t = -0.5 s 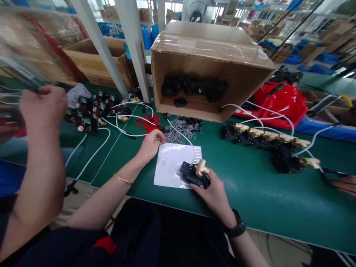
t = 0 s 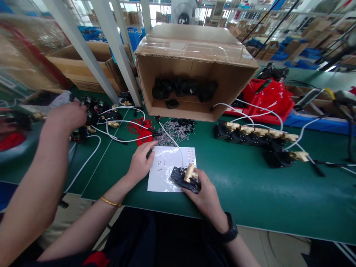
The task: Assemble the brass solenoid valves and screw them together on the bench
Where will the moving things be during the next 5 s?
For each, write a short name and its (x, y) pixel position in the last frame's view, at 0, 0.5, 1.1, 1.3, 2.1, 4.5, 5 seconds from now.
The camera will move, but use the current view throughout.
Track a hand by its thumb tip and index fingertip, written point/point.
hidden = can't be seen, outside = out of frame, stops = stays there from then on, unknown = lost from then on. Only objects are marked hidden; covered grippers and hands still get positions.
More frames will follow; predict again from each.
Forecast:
black solenoid valve with brass fitting and white cable: (186, 178) (187, 178) (186, 178) (187, 178) (185, 177) (258, 155) (258, 155)
black solenoid valve with brass fitting and white cable: hidden hidden hidden hidden hidden (151, 180) (182, 196)
left hand: (156, 154)/(160, 145) (174, 159)/(174, 160) (172, 186)/(176, 187) (174, 183)/(176, 185) (166, 144)/(171, 148) (160, 192)/(146, 166) (188, 216)/(191, 176)

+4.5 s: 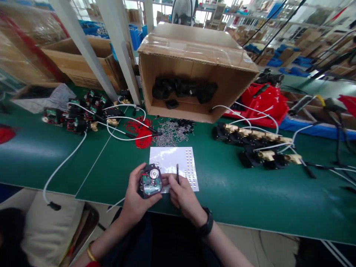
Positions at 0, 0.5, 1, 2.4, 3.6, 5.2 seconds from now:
black solenoid valve with brass fitting and white cable: (150, 181) (181, 197) (180, 192) (172, 171) (172, 171) (159, 160)
black tweezers: hidden (209, 175) (208, 174) (199, 174) (202, 178) (172, 100)
left hand: (160, 193)/(145, 166) (188, 217)/(190, 177) (186, 208)/(187, 170) (178, 186)/(169, 161) (179, 184)/(169, 161) (160, 170)/(153, 148)

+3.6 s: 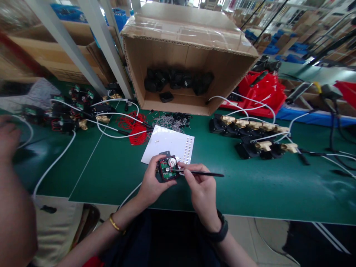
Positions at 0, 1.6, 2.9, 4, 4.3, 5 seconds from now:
black solenoid valve with brass fitting and white cable: (168, 167) (154, 157) (182, 163) (168, 166) (167, 168) (177, 149)
black tweezers: (199, 173) (165, 92) hidden (184, 167) hidden hidden
black plastic valve cover: (166, 96) (167, 90) (186, 161) (168, 168) (167, 169) (177, 156)
left hand: (176, 180)/(165, 157) (155, 167)/(147, 144) (182, 172)/(179, 153) (162, 163)/(166, 155) (162, 158)/(167, 158) (150, 162)/(152, 157)
right hand: (184, 173)/(184, 172) (171, 97)/(170, 100) (187, 162)/(184, 151) (169, 174)/(170, 167) unknown

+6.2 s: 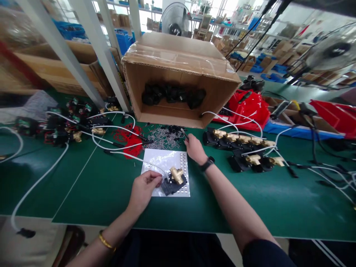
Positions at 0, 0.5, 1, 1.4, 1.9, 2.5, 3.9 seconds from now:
black solenoid valve with brass fitting and white cable: (174, 181) (174, 183) (174, 184) (174, 184) (174, 188) (171, 197) (170, 202)
black tweezers: (186, 136) (198, 168) (190, 165) (188, 164) (189, 164) (197, 180) (196, 192)
left hand: (162, 177)/(161, 178) (164, 178)/(165, 181) (162, 184)/(168, 183) (140, 165)/(144, 159) (138, 157)/(139, 158) (148, 211)/(150, 211) (163, 211)/(159, 215)
right hand: (186, 145)/(185, 144) (184, 172)/(184, 171) (182, 172)/(180, 171) (181, 171)/(178, 172) (181, 173)/(179, 174) (185, 185)/(183, 185) (185, 195)/(183, 194)

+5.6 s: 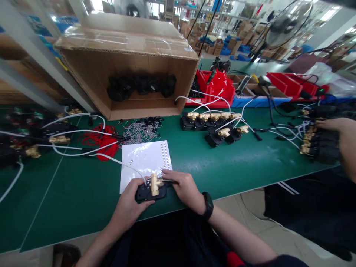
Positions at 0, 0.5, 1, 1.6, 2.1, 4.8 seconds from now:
black solenoid valve with brass fitting and white cable: (151, 190) (149, 176) (146, 165) (144, 166) (151, 165) (216, 136)
black tweezers: (170, 181) (175, 169) (180, 157) (162, 170) hidden (152, 190)
right hand: (170, 180)/(161, 178) (160, 139)/(161, 136) (167, 167)/(168, 163) (164, 172)/(157, 167) (153, 176)/(157, 158) (162, 185)/(150, 176)

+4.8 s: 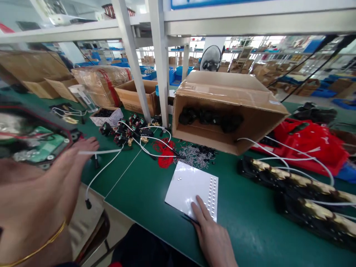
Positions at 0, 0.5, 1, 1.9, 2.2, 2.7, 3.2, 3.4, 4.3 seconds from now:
black solenoid valve with brass fitting and white cable: hidden (190, 194) (186, 192) (203, 229) (202, 222) (196, 195) stops
black tweezers: (191, 220) (215, 202) (223, 207) (239, 215) (240, 216) (228, 208) (227, 209) (226, 209) (227, 212)
right hand: (202, 222)/(193, 204) (208, 201)/(201, 195) unknown

